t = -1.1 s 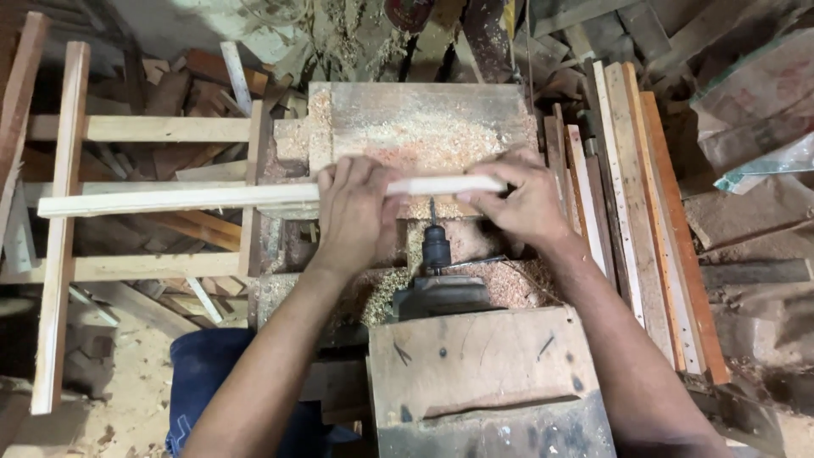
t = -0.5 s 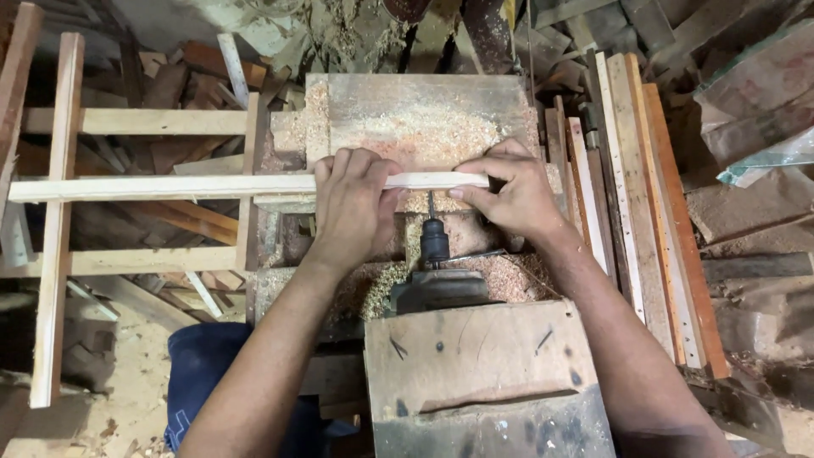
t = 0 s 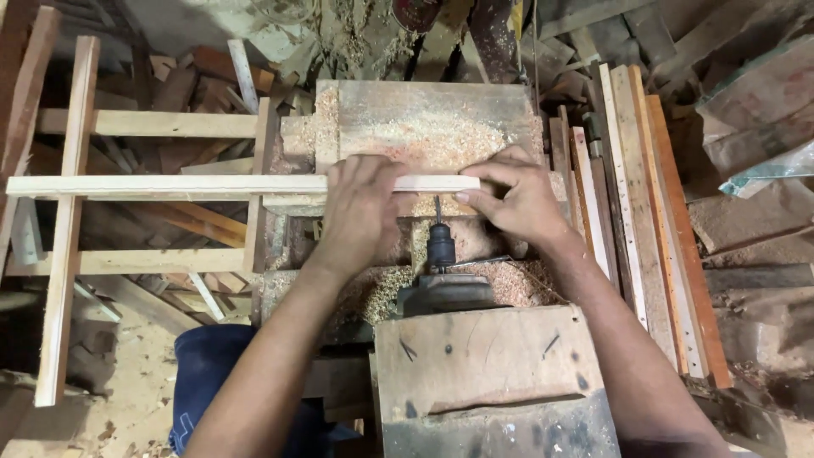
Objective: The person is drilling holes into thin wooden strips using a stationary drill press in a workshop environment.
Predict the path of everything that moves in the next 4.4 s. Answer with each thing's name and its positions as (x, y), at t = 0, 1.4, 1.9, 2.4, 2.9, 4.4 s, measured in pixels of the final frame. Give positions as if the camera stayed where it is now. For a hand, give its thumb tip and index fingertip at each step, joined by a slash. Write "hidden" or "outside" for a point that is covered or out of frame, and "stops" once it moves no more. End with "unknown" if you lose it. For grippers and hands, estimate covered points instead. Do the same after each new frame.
thin pale wooden strip: (243, 184) (225, 192) (223, 192) (279, 174) (344, 151) (727, 203)
left hand: (406, 198)/(409, 182) (413, 200)/(407, 182) (410, 197)/(412, 182) (369, 196)/(382, 182) (348, 162)/(325, 171) (691, 289)/(660, 263)
right hand: (463, 196)/(463, 179) (453, 199)/(452, 180) (456, 197)/(452, 179) (454, 199)/(447, 152) (517, 206)/(512, 185) (729, 296)/(734, 285)

